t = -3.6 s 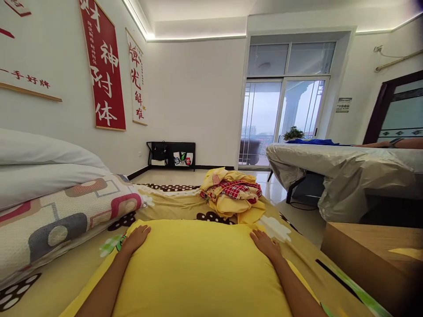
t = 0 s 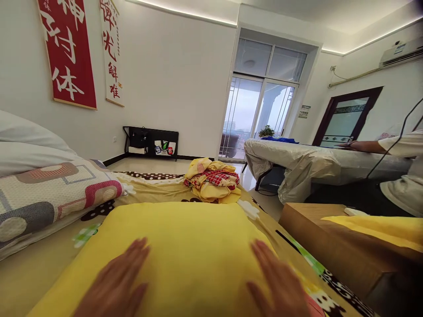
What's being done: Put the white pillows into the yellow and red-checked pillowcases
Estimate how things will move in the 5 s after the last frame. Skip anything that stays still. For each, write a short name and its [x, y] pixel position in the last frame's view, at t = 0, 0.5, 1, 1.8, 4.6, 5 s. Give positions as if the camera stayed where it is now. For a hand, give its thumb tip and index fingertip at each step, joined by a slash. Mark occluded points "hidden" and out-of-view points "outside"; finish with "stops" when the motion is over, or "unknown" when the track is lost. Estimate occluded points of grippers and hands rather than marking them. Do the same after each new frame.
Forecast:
left hand: [147, 282]/[153, 249] [130, 297]/[136, 261] [163, 224]/[168, 203] [183, 212]/[182, 216] [98, 289]/[104, 266] [147, 265]/[147, 240]
right hand: [254, 280]/[260, 247] [240, 284]/[241, 254] [232, 217]/[229, 200] [195, 214]/[193, 213] [251, 260]/[254, 230] [207, 258]/[208, 235]

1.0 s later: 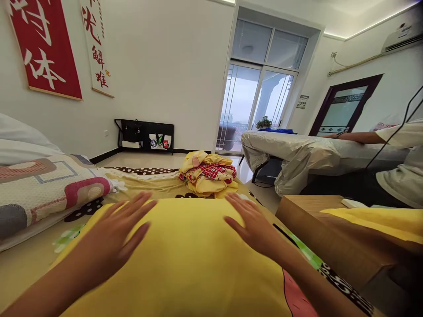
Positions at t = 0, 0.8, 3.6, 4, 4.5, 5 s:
left hand: [147, 226]/[155, 201] [176, 208]/[175, 211] [68, 306]/[78, 277] [132, 269]/[133, 242] outside [167, 213]/[165, 190]
right hand: [226, 214]/[224, 194] [188, 209]/[187, 208] [247, 260]/[251, 227] [199, 258]/[201, 233] unknown

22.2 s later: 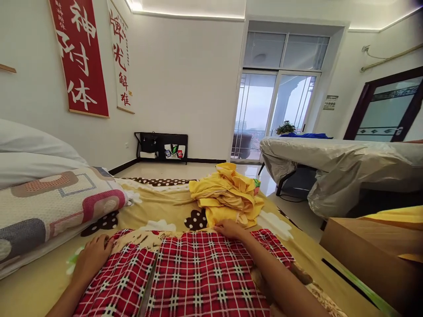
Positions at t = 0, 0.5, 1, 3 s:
red-checked pillowcase: [195, 277] [192, 270] [194, 260] [197, 311]
right hand: [213, 224]/[217, 226] [206, 217]/[209, 206] [234, 218]/[235, 213] unknown

